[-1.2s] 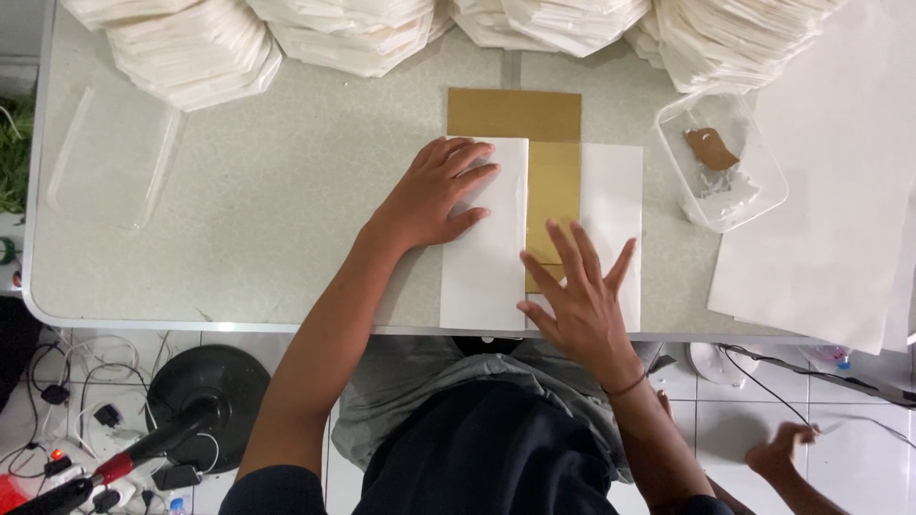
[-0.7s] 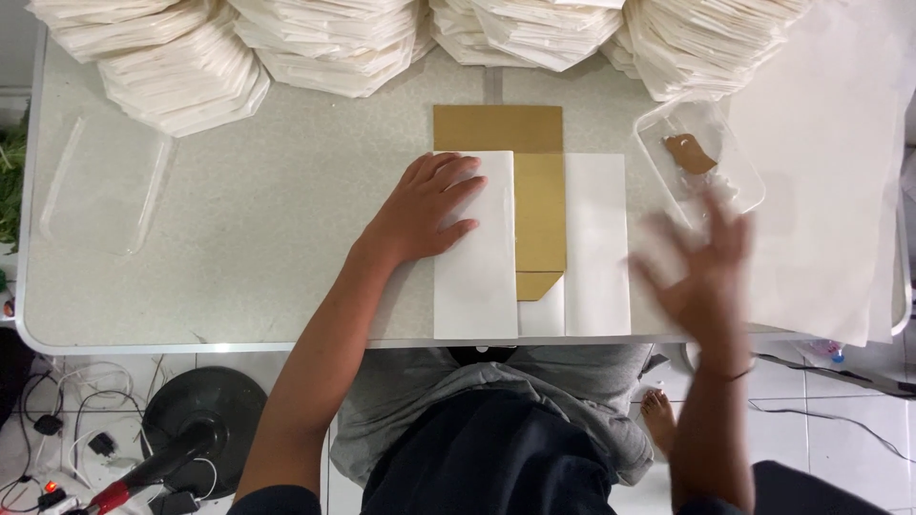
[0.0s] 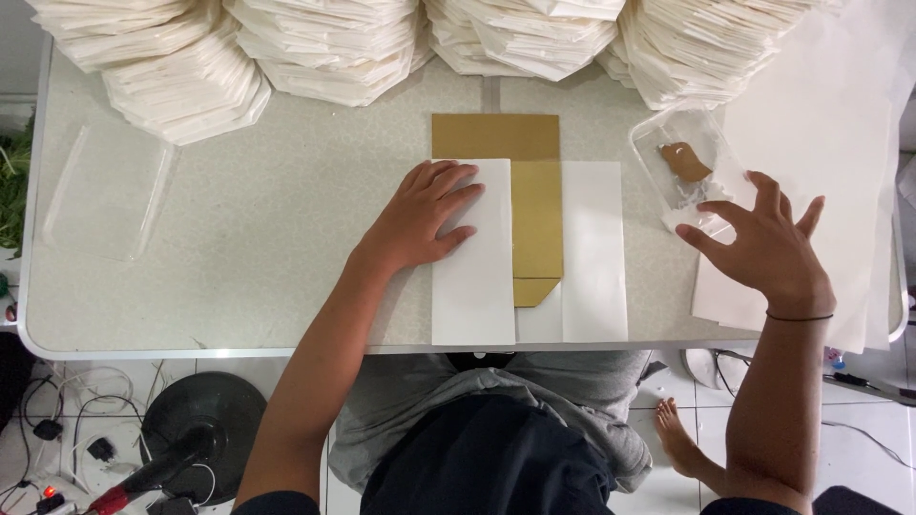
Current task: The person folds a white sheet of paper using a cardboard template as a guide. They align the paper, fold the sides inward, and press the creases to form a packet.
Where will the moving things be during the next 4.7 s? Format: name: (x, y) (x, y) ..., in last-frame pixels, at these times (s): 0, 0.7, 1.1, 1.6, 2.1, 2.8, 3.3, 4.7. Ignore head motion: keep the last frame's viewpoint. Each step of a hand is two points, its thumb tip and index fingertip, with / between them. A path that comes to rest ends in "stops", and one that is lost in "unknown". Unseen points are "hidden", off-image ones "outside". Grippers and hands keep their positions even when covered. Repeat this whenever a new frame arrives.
white paper sheet: (527, 252) (526, 252) (526, 252) (526, 246) (526, 246) (527, 242) (529, 240) (525, 233)
right hand: (680, 233)/(696, 212) (684, 232)/(704, 198) (693, 270)/(601, 255) (508, 327)/(508, 300) (515, 335)/(508, 298) (494, 353)/(509, 293) (501, 365)/(509, 322) (626, 282)/(647, 246)

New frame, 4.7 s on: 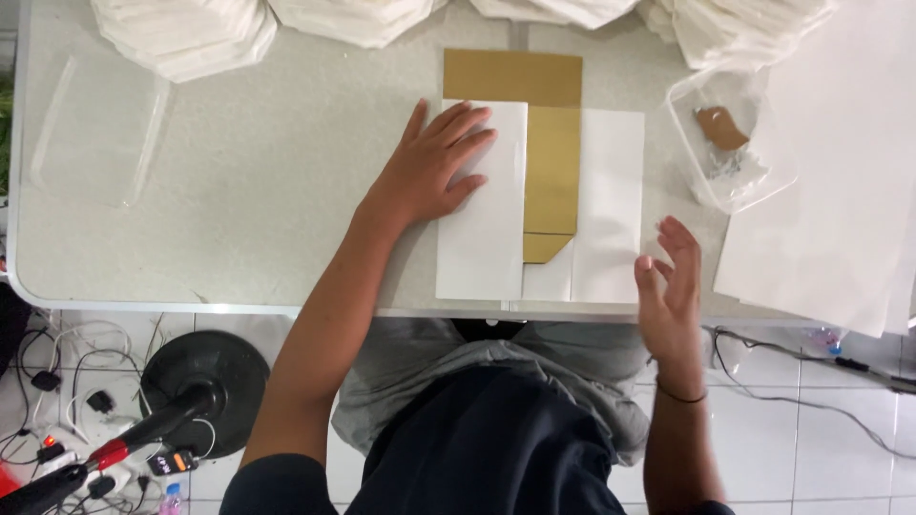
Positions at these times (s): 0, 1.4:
white paper sheet: (538, 203) (514, 208)
right hand: (644, 258)/(668, 222) (595, 166)/(597, 106)

